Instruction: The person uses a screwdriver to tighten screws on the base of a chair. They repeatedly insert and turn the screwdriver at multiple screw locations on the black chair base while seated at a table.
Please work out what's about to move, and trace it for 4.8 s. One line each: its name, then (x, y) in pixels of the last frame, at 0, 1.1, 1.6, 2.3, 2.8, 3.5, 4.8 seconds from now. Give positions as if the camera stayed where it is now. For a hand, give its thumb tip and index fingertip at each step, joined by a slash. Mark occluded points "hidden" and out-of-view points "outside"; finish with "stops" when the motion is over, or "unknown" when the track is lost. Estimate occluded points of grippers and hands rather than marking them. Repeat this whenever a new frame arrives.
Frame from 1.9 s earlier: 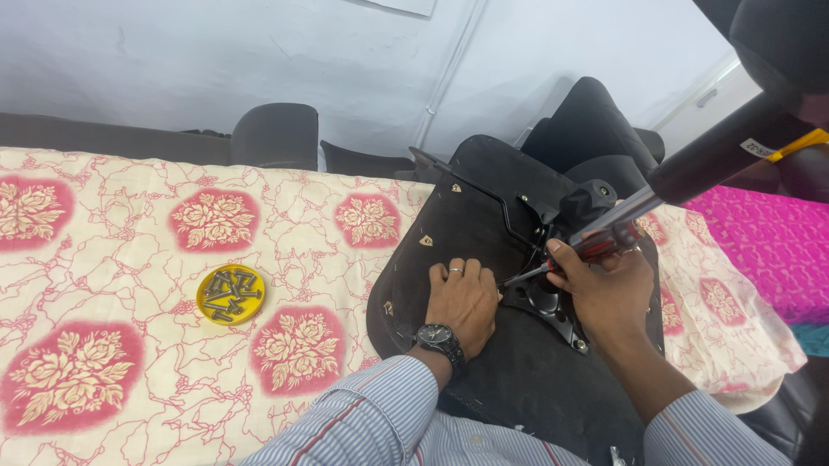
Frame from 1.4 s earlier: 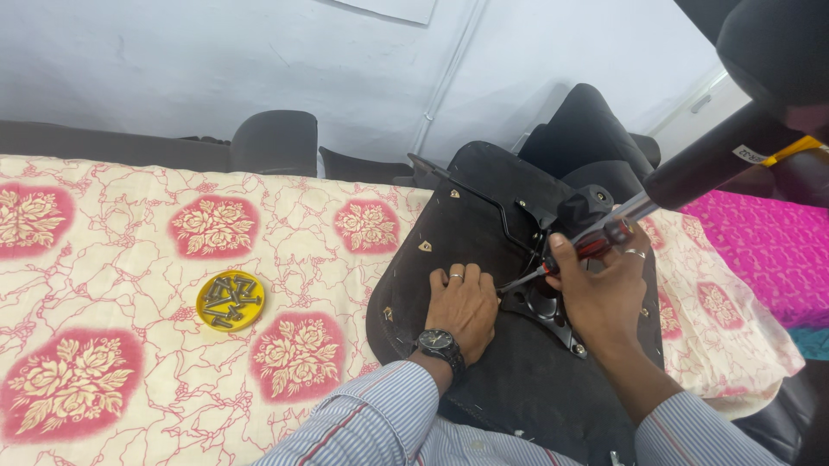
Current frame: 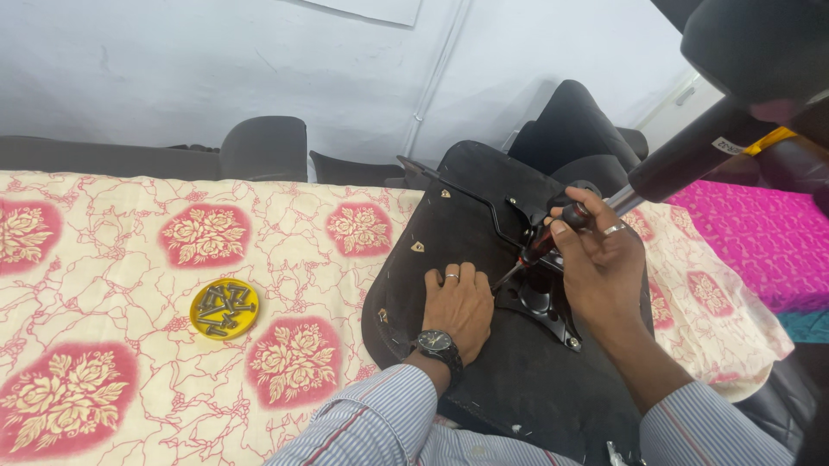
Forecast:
red and black handled screwdriver: (541, 242) (632, 293) (606, 317) (573, 341) stops
left hand: (482, 307)/(475, 294) (497, 297)/(485, 290) (487, 307)/(482, 294) (495, 305)/(486, 305) (503, 302)/(490, 301) (496, 298)/(482, 296) (509, 288)/(487, 286)
right hand: (558, 223)/(566, 191) (685, 270)/(696, 256) (657, 299)/(663, 288) (624, 322)/(620, 312) (619, 320)/(610, 310) stops

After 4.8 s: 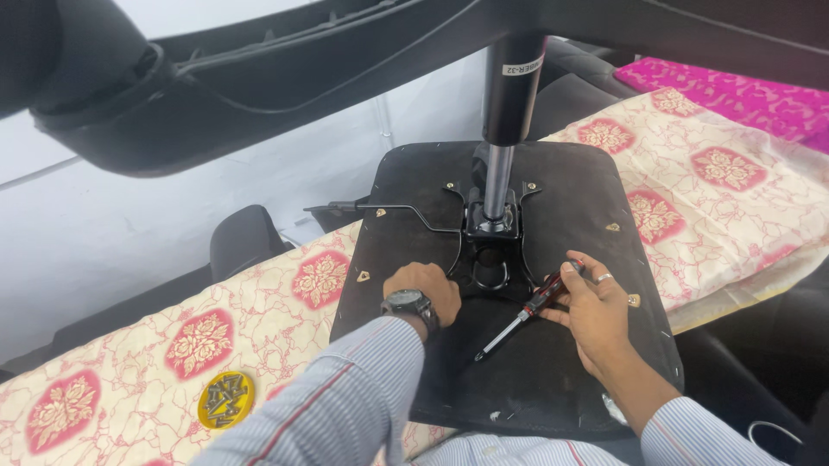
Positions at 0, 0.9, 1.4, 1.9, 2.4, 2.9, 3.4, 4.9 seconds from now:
left hand: (447, 283)/(432, 289) (443, 301)/(441, 302) (446, 290)/(442, 290) (436, 306)/(435, 299) (440, 302)/(434, 293) (444, 302)/(440, 304) (440, 313)/(432, 298) (435, 306)/(433, 301)

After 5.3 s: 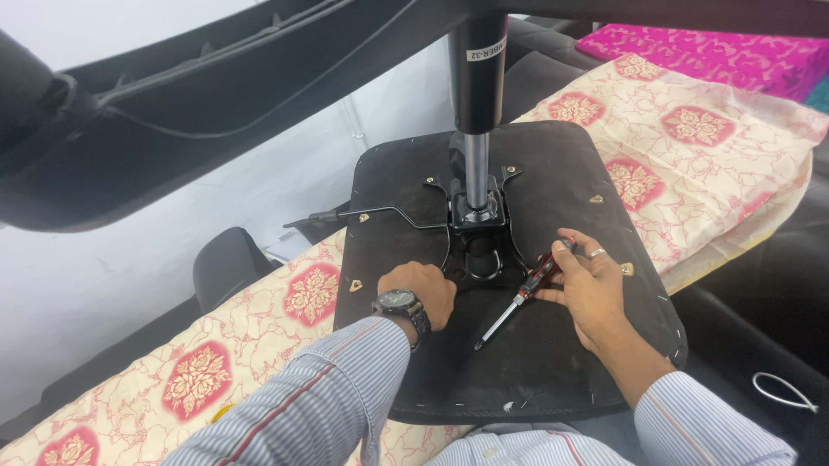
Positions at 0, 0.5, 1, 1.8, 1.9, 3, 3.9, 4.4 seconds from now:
red and black handled screwdriver: (525, 291) (525, 292) (525, 292) (524, 294) (524, 294) (521, 294) (371, 290) (381, 290)
left hand: (443, 290)/(430, 300) (447, 287)/(433, 300) (437, 306)/(426, 294) (439, 304)/(427, 297) (439, 305)/(426, 294) (431, 288)/(418, 307) (363, 306)/(374, 317) (372, 306)/(376, 322)
right hand: (558, 245)/(558, 234) (558, 246)/(557, 235) (556, 247)/(555, 234) (558, 247)/(555, 236) (557, 247)/(556, 234) (554, 245)/(556, 234) (418, 292)/(438, 292) (420, 292)/(442, 285)

